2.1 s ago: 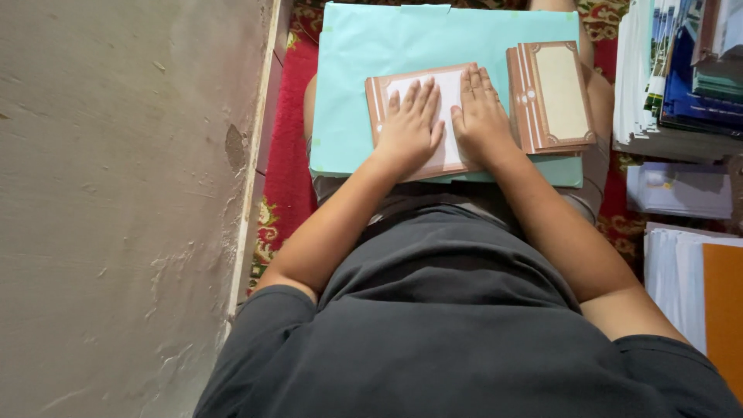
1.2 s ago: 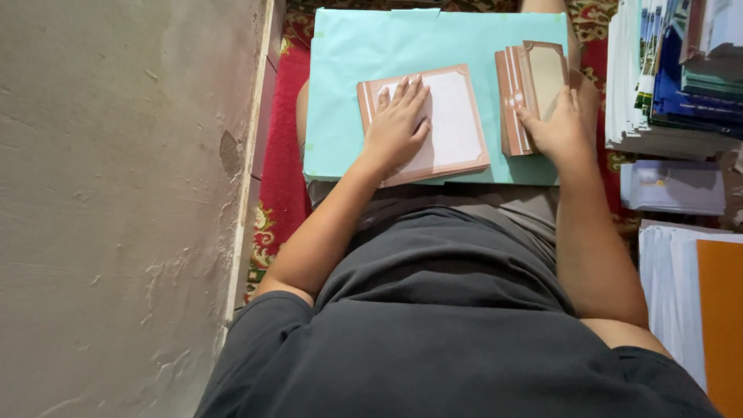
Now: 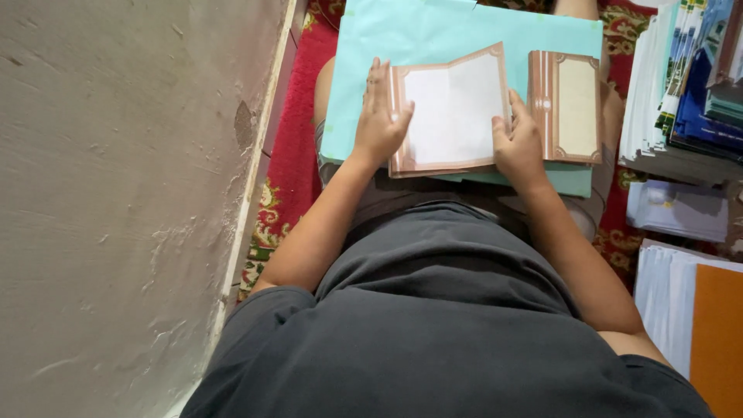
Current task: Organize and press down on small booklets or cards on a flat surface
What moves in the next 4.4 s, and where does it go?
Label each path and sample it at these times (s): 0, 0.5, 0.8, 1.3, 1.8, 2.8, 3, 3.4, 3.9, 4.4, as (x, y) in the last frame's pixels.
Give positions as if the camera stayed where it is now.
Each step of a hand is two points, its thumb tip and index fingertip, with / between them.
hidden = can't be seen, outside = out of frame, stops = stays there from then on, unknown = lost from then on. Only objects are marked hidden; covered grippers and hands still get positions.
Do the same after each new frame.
left hand: (410, 102)/(386, 60) (421, 116)/(404, 74) (430, 118)/(399, 73) (434, 122)/(401, 74) (433, 120)/(403, 76) (427, 118)/(392, 74) (434, 112)/(396, 68) (460, 100)/(448, 62) (462, 99)/(459, 66) (455, 156)/(462, 120)
right hand: (496, 117)/(512, 88) (497, 115)/(509, 88) (493, 120)/(514, 87) (444, 118)/(442, 81) (437, 124)/(443, 86) (461, 106)/(473, 73) (472, 108)/(483, 74) stops

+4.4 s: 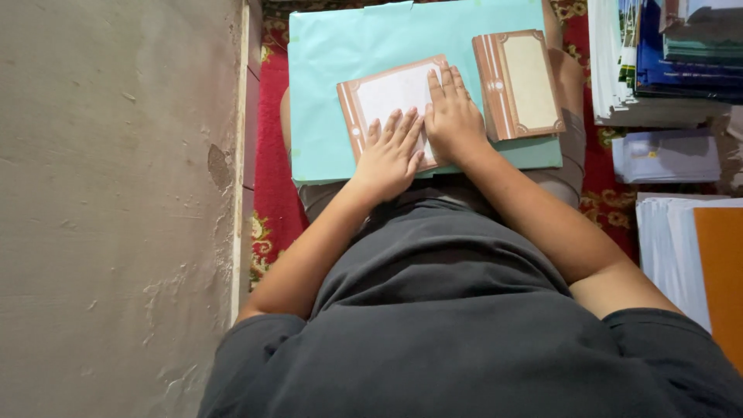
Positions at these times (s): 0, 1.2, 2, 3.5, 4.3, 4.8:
left hand: (421, 154)/(420, 118) (402, 115)/(394, 80) (387, 118)/(394, 90) (411, 125)/(410, 94) (411, 126)/(412, 97) (412, 127)/(397, 92)
right hand: (428, 105)/(432, 70) (411, 133)/(402, 99) (412, 136)/(404, 100) (452, 295)/(394, 317) (432, 180)/(388, 138) (493, 109)/(544, 65)

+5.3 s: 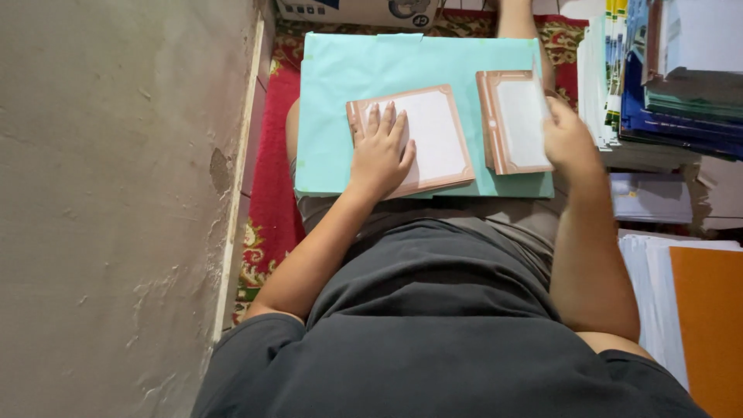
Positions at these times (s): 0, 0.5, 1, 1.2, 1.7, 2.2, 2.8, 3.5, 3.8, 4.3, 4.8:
brown-bordered folding card: (520, 121) (484, 95) (431, 116) (419, 133) (416, 137) stops
left hand: (413, 144)/(403, 113) (362, 124)/(366, 108) (340, 125)/(343, 104) (364, 131)/(347, 99) (405, 155)/(404, 131) (403, 154)/(401, 125) (408, 151)/(403, 120) (409, 151)/(397, 120) stops
right hand: (547, 121)/(536, 101) (524, 116)/(530, 68) (486, 130)/(494, 99) (468, 135)/(472, 98) (469, 141)/(472, 110) (464, 140)/(468, 108) (420, 155)/(411, 128) (409, 130)/(406, 97) (414, 160)/(410, 125) (411, 139)/(409, 106) (414, 124)/(414, 94)

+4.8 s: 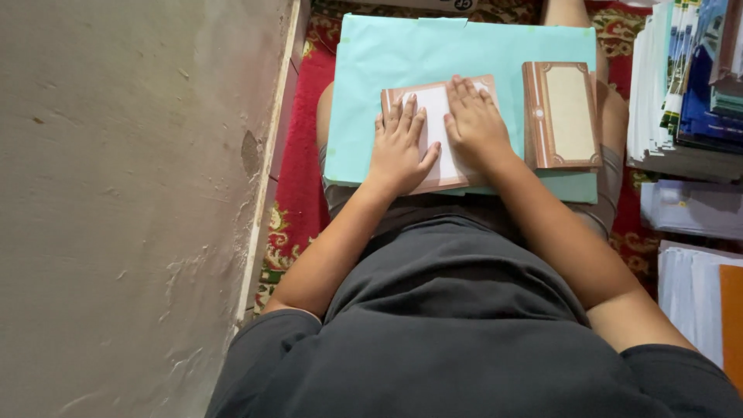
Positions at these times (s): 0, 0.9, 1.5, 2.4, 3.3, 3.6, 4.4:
left hand: (439, 146)/(424, 113) (464, 178)/(462, 139) (439, 145)/(437, 108) (433, 143)/(426, 106) (457, 113)/(454, 81) (445, 137)/(445, 102) (433, 136)/(434, 99)
right hand: (445, 117)/(447, 85) (471, 123)/(475, 90) (466, 125)/(475, 90) (442, 162)/(447, 127) (470, 139)/(484, 104) (463, 125)/(485, 91) (442, 157)/(441, 120)

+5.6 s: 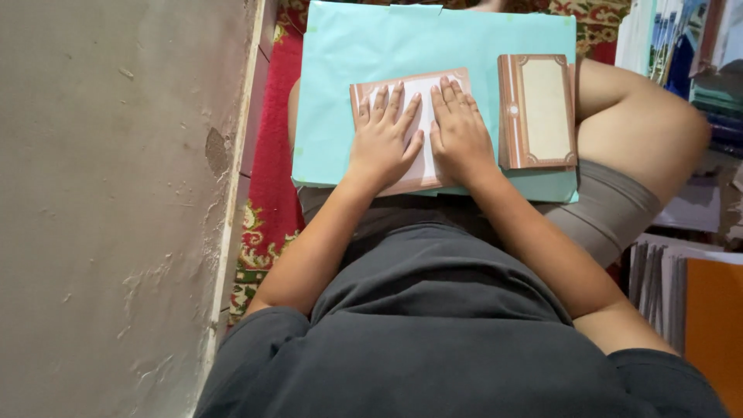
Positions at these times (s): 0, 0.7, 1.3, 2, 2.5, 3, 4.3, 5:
brown-bordered folding card: (541, 111) (541, 111) (541, 111) (541, 111) (541, 111) (545, 109) (568, 59) (421, 122)
left hand: (422, 133)/(418, 95) (435, 136)/(426, 95) (417, 118)/(400, 76) (430, 127)/(431, 88) (457, 204)/(455, 203) (448, 155)/(439, 142) (377, 124)/(368, 99) (394, 136)/(375, 95)
right hand: (432, 124)/(433, 87) (444, 122)/(436, 89) (433, 123)/(431, 87) (437, 127)/(434, 89) (524, 122)/(540, 97) (524, 133)/(550, 102) (626, 103)/(637, 89) (470, 136)/(481, 86)

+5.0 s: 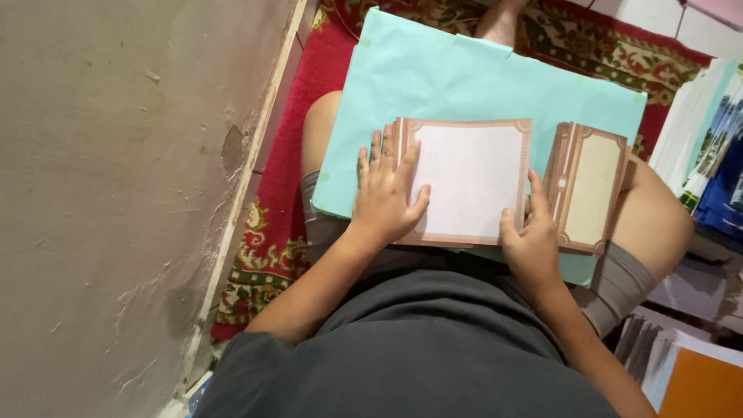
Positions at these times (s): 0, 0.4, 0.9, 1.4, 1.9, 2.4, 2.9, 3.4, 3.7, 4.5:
left hand: (427, 188)/(417, 142) (437, 193)/(416, 140) (441, 195)/(423, 141) (438, 189)/(426, 141) (468, 152)/(467, 109) (471, 158)/(474, 116) (462, 170)/(473, 127) (424, 173)/(404, 123) (428, 182)/(408, 130) (438, 184)/(427, 143)
right hand: (509, 216)/(534, 167) (474, 215)/(499, 172) (447, 211)/(454, 168) (463, 190)/(480, 150) (471, 191)/(484, 151) (476, 193)/(486, 153) (452, 248)/(463, 192) (504, 208)/(520, 171) (480, 217)/(511, 170) (460, 209)/(460, 172)

